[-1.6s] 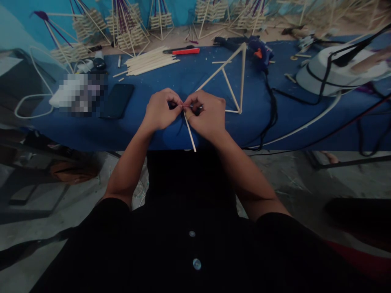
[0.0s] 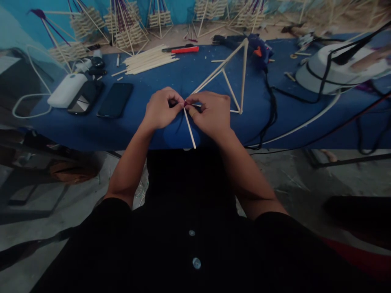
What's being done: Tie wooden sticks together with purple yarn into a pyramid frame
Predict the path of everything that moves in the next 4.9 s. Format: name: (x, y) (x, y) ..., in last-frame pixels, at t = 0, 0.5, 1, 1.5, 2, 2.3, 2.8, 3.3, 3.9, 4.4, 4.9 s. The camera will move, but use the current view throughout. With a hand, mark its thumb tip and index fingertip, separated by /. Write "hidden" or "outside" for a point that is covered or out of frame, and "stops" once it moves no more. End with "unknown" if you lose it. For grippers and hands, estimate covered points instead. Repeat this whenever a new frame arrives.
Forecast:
wooden stick pyramid frame tied with purple yarn: (221, 84) (220, 84) (220, 83) (218, 82) (230, 83) (230, 72) (234, 87) (218, 92) (207, 107) (185, 99) (186, 107)
left hand: (181, 105)/(183, 106) (182, 105)/(182, 106) (177, 108)/(183, 99) (177, 109)/(184, 98) (193, 103)/(194, 97) (193, 99)/(192, 91) (193, 103)/(193, 92) (198, 105)/(193, 91) (206, 107)/(202, 110) (204, 118)/(216, 114) unknown
right hand: (188, 107)/(183, 105) (187, 106)/(182, 102) (189, 107)/(181, 106) (188, 104)/(185, 104) (202, 100)/(196, 106) (198, 102)/(195, 84) (199, 99)/(186, 94) (205, 90)/(204, 104) (214, 85)/(209, 104) (225, 101)/(219, 111) (193, 86)/(255, 89)

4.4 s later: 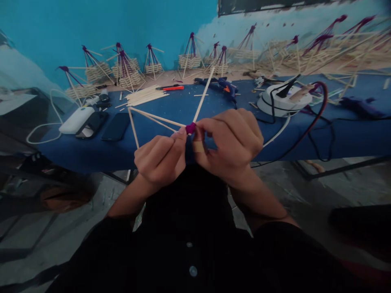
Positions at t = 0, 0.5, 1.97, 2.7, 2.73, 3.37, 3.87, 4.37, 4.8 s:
wooden stick pyramid frame tied with purple yarn: (171, 126) (172, 131) (184, 94) (182, 74) (182, 75) (179, 98) stops
right hand: (196, 127)/(194, 134) (176, 118)/(212, 120) (177, 69)/(181, 90) (184, 59)/(186, 65) (184, 57)/(186, 64) (173, 77)/(181, 83) (178, 74)/(179, 84) (175, 75)/(177, 82) (174, 77)/(176, 82)

